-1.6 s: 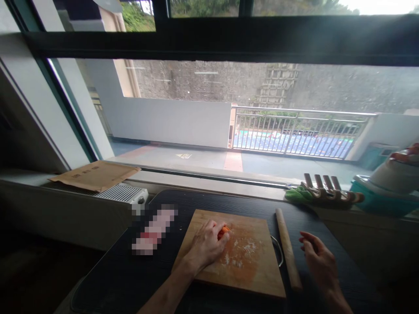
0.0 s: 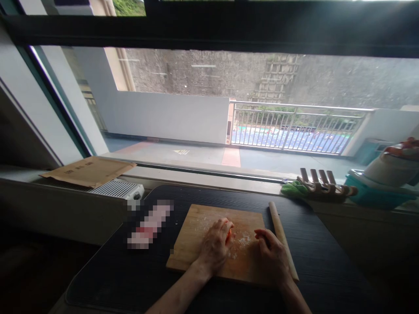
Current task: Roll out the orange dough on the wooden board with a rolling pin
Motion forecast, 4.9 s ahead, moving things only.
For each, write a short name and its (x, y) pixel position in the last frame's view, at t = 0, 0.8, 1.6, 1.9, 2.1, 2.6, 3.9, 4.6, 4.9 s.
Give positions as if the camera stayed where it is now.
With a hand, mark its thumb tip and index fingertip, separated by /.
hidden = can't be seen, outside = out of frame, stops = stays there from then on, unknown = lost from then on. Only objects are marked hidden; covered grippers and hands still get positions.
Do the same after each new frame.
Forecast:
orange dough: (227, 234) (225, 230) (226, 231) (226, 229) (224, 230) (223, 231) (214, 234) (215, 236) (216, 232)
wooden rolling pin: (282, 237) (282, 237) (282, 237) (282, 237) (282, 237) (282, 237) (223, 219) (216, 228) (215, 222)
left hand: (232, 233)/(235, 227) (193, 226)/(186, 218) (224, 220)/(228, 218) (233, 232)/(233, 226) (228, 234)/(232, 228) (234, 235)/(229, 217) (198, 204)/(203, 203) (204, 214)/(206, 209) (204, 213)/(206, 209)
right hand: (260, 236)/(254, 233) (253, 239)/(251, 228) (251, 242)/(246, 235) (252, 242)/(246, 235) (252, 243)/(246, 236) (252, 242)/(247, 235) (236, 226)/(231, 224) (228, 220)/(225, 221) (224, 216)/(225, 215)

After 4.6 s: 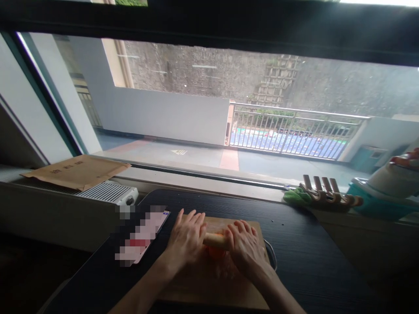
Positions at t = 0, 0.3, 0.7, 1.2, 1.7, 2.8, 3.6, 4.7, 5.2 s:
orange dough: (217, 249) (217, 243) (217, 246) (217, 245) (217, 240) (215, 245) (215, 237) (213, 235) (212, 240)
wooden rolling pin: (218, 241) (217, 233) (217, 236) (216, 253) (217, 237) (216, 244) (216, 225) (216, 233) (230, 233)
left hand: (204, 223)/(206, 217) (205, 222)/(206, 216) (206, 224)/(208, 218) (207, 230)/(209, 220) (205, 225)/(207, 217) (206, 225)/(209, 218) (206, 215)/(207, 210) (201, 211)/(203, 208) (209, 239)/(212, 241)
right hand: (230, 230)/(227, 231) (227, 226)/(227, 223) (227, 228)/(227, 223) (226, 232)/(224, 230) (227, 226)/(226, 224) (227, 233)/(223, 230) (228, 220)/(227, 219) (227, 233)/(226, 231) (235, 232)/(230, 244)

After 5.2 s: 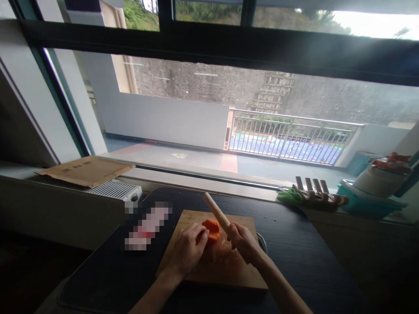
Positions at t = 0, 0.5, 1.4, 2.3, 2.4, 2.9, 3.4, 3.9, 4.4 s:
wooden rolling pin: (226, 224) (228, 224) (211, 235) (211, 233) (208, 243) (207, 244) (207, 240) (207, 237) (207, 231)
left hand: (207, 229)/(210, 232) (207, 232)/(203, 232) (202, 224)/(204, 216) (204, 222)/(202, 213) (201, 235)/(203, 221) (199, 238)/(202, 222) (198, 240)/(199, 220) (197, 238)/(196, 218) (198, 227)/(196, 212)
right hand: (231, 223)/(225, 235) (231, 231)/(229, 231) (220, 230)/(219, 225) (218, 228)/(220, 220) (215, 242)/(216, 229) (215, 245)/(216, 231) (216, 238)/(217, 226) (216, 235)/(220, 222) (217, 227)/(219, 220)

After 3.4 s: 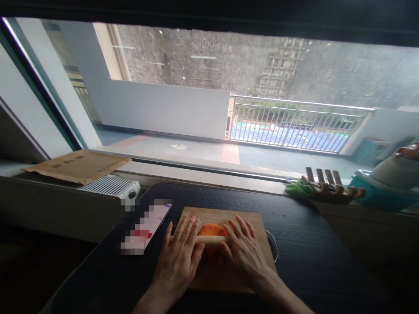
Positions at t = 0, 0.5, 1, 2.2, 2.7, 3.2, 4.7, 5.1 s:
wooden rolling pin: (211, 241) (212, 237) (210, 231) (211, 227) (209, 225) (208, 223) (203, 236) (201, 236)
left hand: (201, 242)/(202, 219) (201, 239)/(199, 217) (200, 227)/(198, 210) (201, 217)/(199, 206) (199, 219)/(195, 207) (197, 219)/(193, 208) (187, 253)/(193, 245) (183, 252)/(186, 240)
right hand: (221, 239)/(221, 224) (221, 235)/(225, 220) (222, 227)/(224, 217) (220, 218)/(224, 210) (216, 213)/(220, 208) (213, 209)/(217, 206) (204, 241)/(201, 218) (204, 240)/(200, 216)

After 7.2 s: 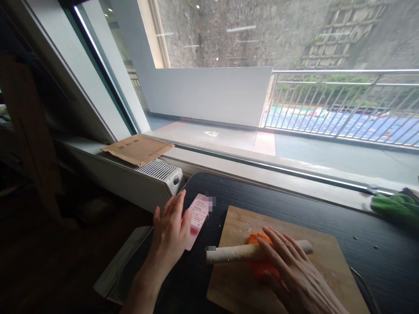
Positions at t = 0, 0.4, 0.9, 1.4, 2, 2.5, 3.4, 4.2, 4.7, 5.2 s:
wooden rolling pin: (261, 251) (258, 247) (261, 248) (317, 244) (283, 255) (264, 237) (256, 227) (264, 236) (269, 259) (349, 280)
left hand: (187, 210)/(187, 192) (178, 240)/(182, 220) (228, 223)/(234, 208) (264, 244)/(265, 228) (247, 220)/(246, 209) (253, 228)/(245, 214) (247, 213)/(240, 204) (249, 232)/(246, 215) (240, 241)/(244, 233) unknown
right hand: (267, 268)/(256, 239) (294, 265)/(264, 239) (288, 260)/(261, 239) (326, 263)/(321, 262) (301, 267)/(292, 259) (266, 222)/(266, 208) (261, 206)/(263, 198) (267, 224)/(267, 212) (281, 279)/(265, 253) outside/(353, 288)

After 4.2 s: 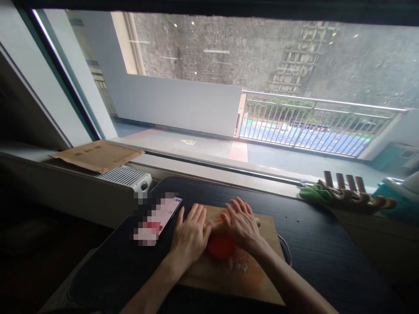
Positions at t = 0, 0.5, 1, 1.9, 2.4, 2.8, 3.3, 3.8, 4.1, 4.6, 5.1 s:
wooden rolling pin: (221, 227) (220, 242) (276, 248) (262, 244) (229, 234) (227, 246) (226, 243) (226, 244) (228, 223) stops
left hand: (208, 224)/(207, 212) (196, 229)/(203, 225) unknown
right hand: (223, 216)/(225, 207) (229, 256)/(219, 238) (291, 271)/(279, 253) (273, 264)/(263, 249) (239, 221)/(240, 211) (237, 236)/(236, 224) (237, 235)/(236, 224) (237, 232)/(236, 223) (238, 207)/(239, 205) stops

